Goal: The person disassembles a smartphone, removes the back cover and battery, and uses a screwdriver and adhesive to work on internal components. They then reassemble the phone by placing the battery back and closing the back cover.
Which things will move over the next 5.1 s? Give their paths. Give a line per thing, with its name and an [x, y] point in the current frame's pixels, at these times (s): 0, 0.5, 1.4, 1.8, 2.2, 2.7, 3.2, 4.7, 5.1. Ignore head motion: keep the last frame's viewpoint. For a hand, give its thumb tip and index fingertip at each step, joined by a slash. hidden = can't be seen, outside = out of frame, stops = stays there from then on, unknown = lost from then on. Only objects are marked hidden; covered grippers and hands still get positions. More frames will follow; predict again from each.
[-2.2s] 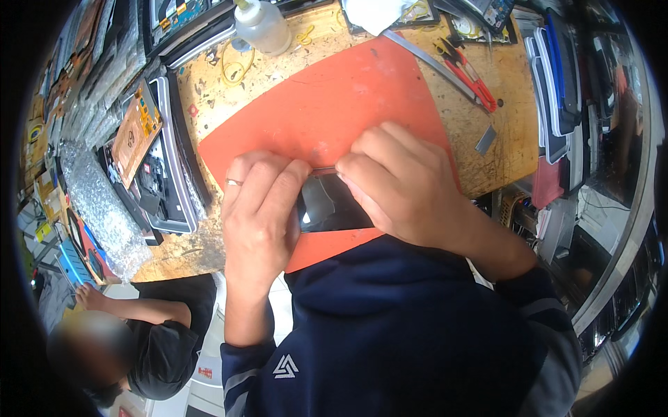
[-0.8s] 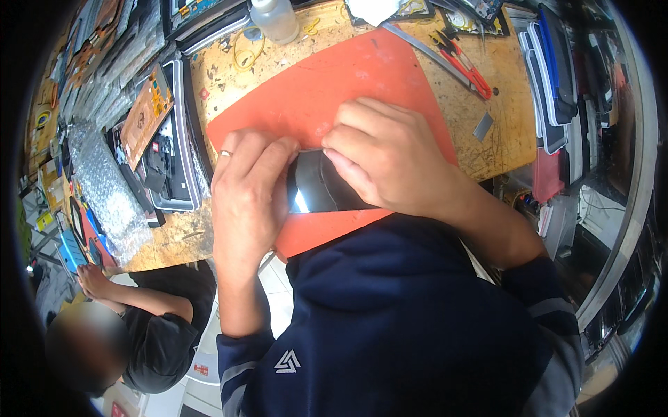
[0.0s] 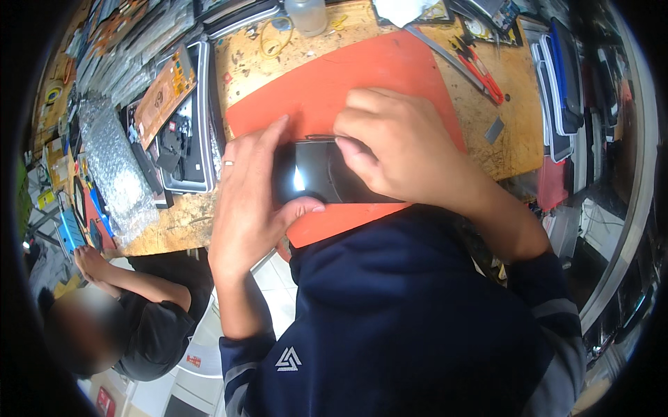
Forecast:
black smartphone: [332, 172] [337, 174] [339, 173] [341, 171] [329, 151] [325, 161] [337, 159] [348, 162] [351, 162]
needle-tip squeeze bottle: [306, 15] [306, 15] [306, 15] [306, 15] [306, 15] [306, 15] [306, 15] [450, 191] [439, 231]
thin metal razor blade: [322, 138] [323, 140] [315, 135] [315, 131] [307, 119] [304, 156] [305, 158] [317, 160] [319, 161]
left hand: [316, 205]/[287, 116] [301, 146]/[305, 136] [297, 149]/[300, 136] [328, 204]/[290, 105] [323, 173]/[284, 92] [311, 159]/[302, 145] [311, 162]/[302, 150] [326, 166]/[315, 158] unknown
right hand: [349, 148]/[354, 139] [356, 152]/[360, 150] [335, 140]/[335, 134] [335, 132]/[338, 126] [334, 124]/[338, 118] [336, 159]/[335, 151] [365, 162]/[350, 140] [430, 213]/[426, 159] [432, 257]/[421, 221]

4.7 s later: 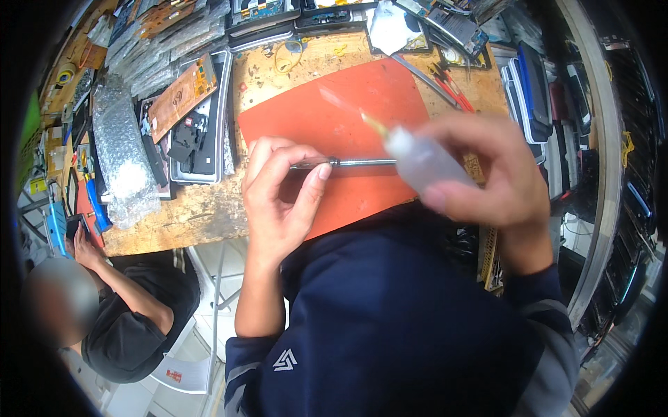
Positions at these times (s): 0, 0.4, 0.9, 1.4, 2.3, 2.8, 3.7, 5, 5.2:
black smartphone: [342, 164] [345, 164] [349, 163] [349, 163] [349, 163] [360, 161] [377, 175] [354, 163] [346, 160]
needle-tip squeeze bottle: [428, 167] [422, 217] [426, 214] [428, 207] [428, 204] [346, 41] [322, 48] stops
clear plastic sheet: hidden hidden hidden hidden hidden hidden hidden [365, 18] [419, 48]
right hand: [414, 191]/[408, 149] [418, 241]/[406, 215] [419, 236]/[408, 211] [416, 225]/[416, 212] [418, 223]/[416, 205] [348, 61]/[352, 25] [128, 22]/[125, 25] outside [404, 21]/[416, 42]

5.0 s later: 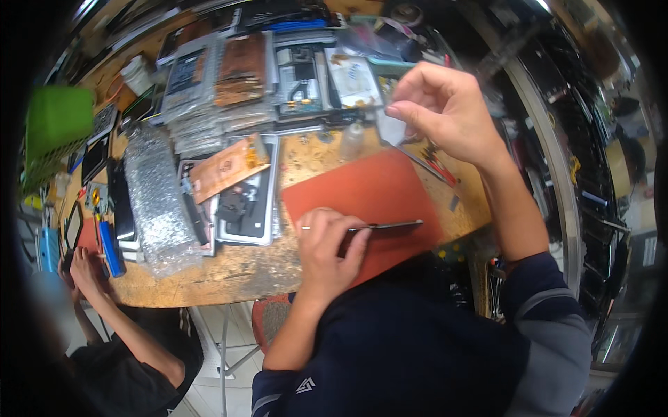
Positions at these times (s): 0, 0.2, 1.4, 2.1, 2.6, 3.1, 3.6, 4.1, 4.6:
black smartphone: [376, 228] [368, 227] [366, 228] [368, 229] [366, 229] [354, 224] [356, 223] [345, 226] [360, 219]
thin metal razor blade: hidden hidden [351, 227] [353, 228] [351, 229] [320, 211] [303, 198] [305, 194] [294, 188]
clear plastic sheet: [391, 125] [412, 137] [386, 256] [377, 252] [376, 249] [366, 235] [369, 214] hidden hidden
left hand: [365, 232]/[358, 225] [352, 231]/[345, 226] [353, 232]/[345, 225] [355, 233]/[346, 226] [355, 232]/[345, 226] [320, 214]/[319, 208] [303, 202]/[308, 200] [304, 198]/[308, 195] [283, 191]/[292, 183]
right hand: [388, 102]/[393, 99] [401, 116]/[409, 132] [392, 249]/[390, 240] [389, 248]/[388, 237] [384, 242]/[381, 233] [383, 226]/[380, 221] [371, 208]/[372, 203] [334, 208]/[338, 204] [345, 204]/[336, 193]

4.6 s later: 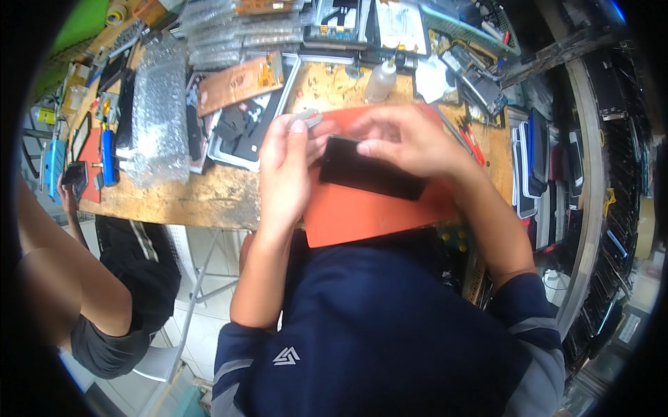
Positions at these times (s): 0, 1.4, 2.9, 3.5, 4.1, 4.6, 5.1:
black smartphone: [371, 170] [361, 151] [387, 155] stops
clear plastic sheet: hidden [417, 142] [429, 133] [400, 114] hidden hidden hidden
left hand: [292, 118]/[305, 112] [381, 176]/[331, 125] [385, 185]/[367, 121] [380, 189]/[365, 122] [380, 192]/[365, 126] [382, 192]/[374, 128] [382, 190]/[376, 126]
right hand: [359, 149]/[353, 135] [406, 139]/[406, 136] [422, 124]/[420, 127] [394, 113]/[392, 111] [384, 114]/[385, 112] [416, 126]/[420, 126] [422, 138]/[426, 136]

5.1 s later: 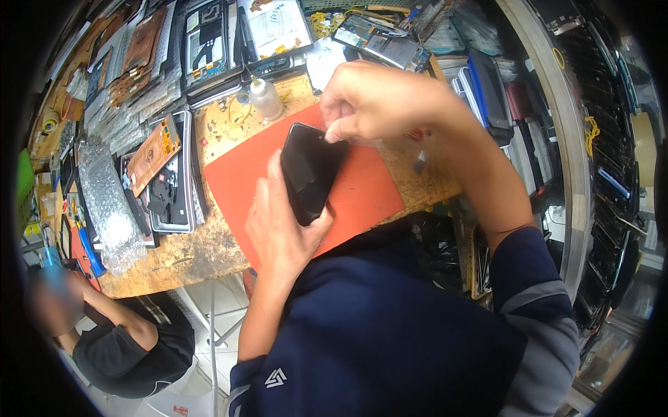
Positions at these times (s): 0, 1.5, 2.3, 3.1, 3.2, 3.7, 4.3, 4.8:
black smartphone: [311, 170] [270, 208] [277, 214] [298, 185] [300, 180] [306, 188] [310, 199] [309, 190]
clear plastic sheet: hidden [357, 201] [354, 223] [353, 201] [353, 197] [354, 197] hidden hidden
left hand: [318, 202]/[279, 146] [271, 230]/[271, 231] [265, 239]/[266, 234] [289, 201]/[270, 197] [292, 197]/[273, 191] [302, 203]/[279, 198] [289, 211]/[277, 208] [294, 196]/[287, 175]
right hand: [334, 137]/[340, 132] [352, 197]/[357, 200] [346, 212]/[359, 214] [342, 186]/[348, 177] [342, 182]/[347, 174] [342, 183]/[351, 175] [427, 121]/[413, 99] outside

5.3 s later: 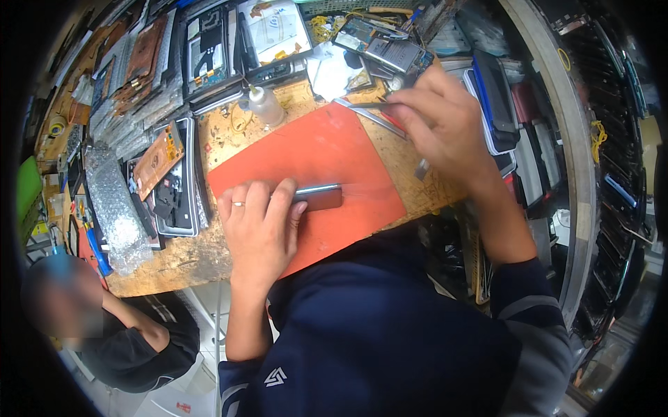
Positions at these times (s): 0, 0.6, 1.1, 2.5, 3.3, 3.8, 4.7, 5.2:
black smartphone: [315, 196] [315, 198] [315, 198] [317, 197] [318, 198] [318, 198] [296, 176] [297, 178]
dark tinted film sheet: [384, 107] [379, 221] [377, 224] [393, 234] [387, 241] [382, 242] [357, 191] [362, 203]
left hand: [298, 204]/[289, 185] [297, 204]/[285, 188] [299, 204]/[290, 185] [302, 202]/[288, 186] [301, 204]/[292, 187] [301, 205]/[291, 186] [309, 205]/[270, 149] [303, 207]/[268, 151]
right hand: [403, 109]/[392, 94] [360, 197]/[362, 191] [358, 202]/[360, 193] [357, 199]/[363, 191] [355, 201]/[367, 196] [353, 208]/[360, 204] [332, 155]/[344, 161] [333, 159]/[345, 163]

